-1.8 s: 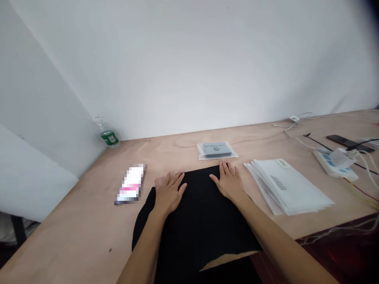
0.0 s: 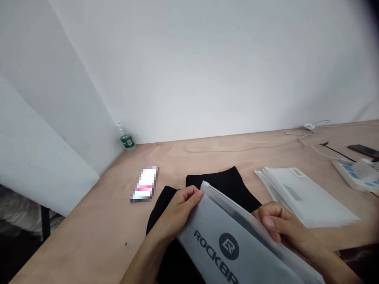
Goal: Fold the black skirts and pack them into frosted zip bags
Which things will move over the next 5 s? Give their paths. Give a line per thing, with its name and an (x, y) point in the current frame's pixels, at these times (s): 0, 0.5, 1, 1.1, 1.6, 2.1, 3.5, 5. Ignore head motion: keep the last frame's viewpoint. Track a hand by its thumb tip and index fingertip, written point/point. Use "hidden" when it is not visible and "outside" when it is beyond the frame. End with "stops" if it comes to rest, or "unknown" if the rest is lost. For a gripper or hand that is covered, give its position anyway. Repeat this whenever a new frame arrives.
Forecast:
frosted ROCKBROS zip bag: (237, 245) (237, 251) (209, 212) (202, 197) (231, 198) (221, 210) (306, 194) (306, 194)
black skirt: (228, 251) (231, 255) (209, 215) (204, 201) (230, 203) (219, 212) (225, 211) (217, 213)
left hand: (204, 191)/(201, 207) (204, 196)/(198, 213) (170, 191)/(172, 198) (170, 200)/(175, 204) (195, 207)/(191, 194) (215, 227)/(208, 208) (225, 219)/(213, 189) (193, 183)/(196, 181)
right hand: (258, 213)/(275, 234) (226, 202)/(241, 215) (256, 196)/(247, 201) (257, 197)/(241, 193) (239, 208)/(232, 196) (236, 208)/(229, 203) (233, 201)/(228, 195) (248, 179)/(243, 181)

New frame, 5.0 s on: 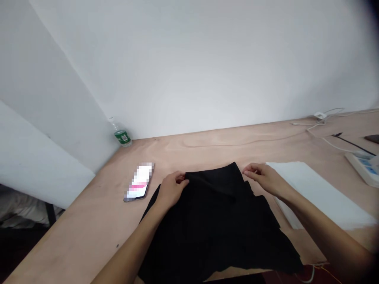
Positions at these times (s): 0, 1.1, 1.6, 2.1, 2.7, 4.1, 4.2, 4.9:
left hand: (188, 182)/(191, 180) (188, 186)/(184, 185) (153, 256)/(163, 260) unknown
right hand: (248, 178)/(243, 179) (243, 174)/(247, 179) (288, 242)/(286, 245) (283, 253)/(273, 239) (211, 185)/(210, 182) (199, 193)/(205, 174) (196, 201)/(200, 180) (194, 197)/(197, 180)

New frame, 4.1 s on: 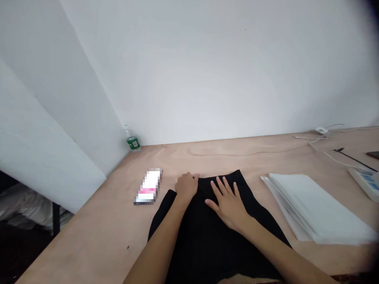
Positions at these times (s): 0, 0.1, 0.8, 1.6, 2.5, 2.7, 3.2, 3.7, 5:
left hand: (196, 180)/(192, 175) (197, 180)/(192, 176) (201, 175)/(197, 171) (216, 223)/(216, 194) (216, 222)/(216, 194) unknown
right hand: (208, 198)/(212, 181) (205, 206)/(207, 186) (202, 202)/(204, 186) (213, 220)/(207, 193) unknown

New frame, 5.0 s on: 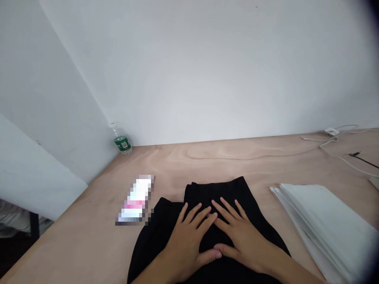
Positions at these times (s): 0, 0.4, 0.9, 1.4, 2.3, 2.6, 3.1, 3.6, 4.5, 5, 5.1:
black skirt: (214, 233) (214, 233) (214, 233) (214, 233) (223, 251) (222, 247) (225, 247) (222, 253) (220, 261) (221, 248) (221, 250)

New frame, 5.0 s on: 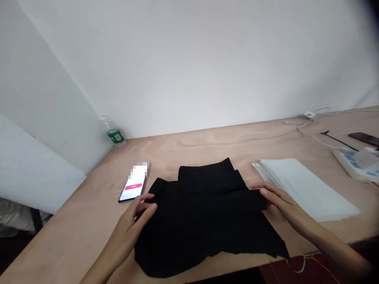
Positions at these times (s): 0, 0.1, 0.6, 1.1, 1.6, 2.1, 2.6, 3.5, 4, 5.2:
frosted ROCKBROS zip bag: (304, 188) (304, 188) (304, 188) (304, 188) (304, 188) (304, 188) (304, 188) (304, 188) (304, 188) (273, 169)
black skirt: (206, 205) (206, 207) (203, 202) (199, 206) (197, 201) (203, 201) (191, 206) (207, 206) (205, 204) (205, 207)
left hand: (154, 204)/(154, 199) (156, 209)/(152, 195) (153, 201)/(146, 194) (131, 226)/(131, 225) (169, 208)/(165, 207) (190, 208)/(182, 198) (169, 198)/(146, 186) (199, 220)/(211, 213) (208, 208)/(205, 189) (214, 212)/(212, 191)
right hand: (261, 191)/(256, 191) (259, 197)/(254, 186) (249, 193)/(247, 176) (201, 227)/(189, 221) (195, 206)/(188, 192) (218, 195)/(212, 184) (218, 204)/(211, 198) (221, 200)/(217, 186) (206, 208)/(201, 187) (260, 188)/(256, 171)

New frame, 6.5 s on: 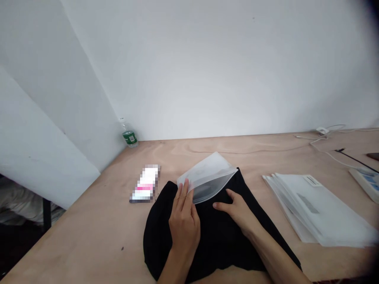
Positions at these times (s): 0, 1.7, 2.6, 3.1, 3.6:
frosted ROCKBROS zip bag: (207, 177) (232, 200) (225, 209) (226, 209) (227, 213)
black skirt: (212, 207) (232, 204) (224, 210) (225, 211) (226, 213)
left hand: (190, 202)/(195, 185) (226, 235)/(244, 217) (221, 227)/(236, 209) (217, 238)/(223, 214) (191, 255)/(201, 244)
right hand: (216, 203)/(219, 189) (240, 195)/(228, 194) (259, 222)/(248, 206) (219, 211)/(219, 192) (221, 242)/(209, 236)

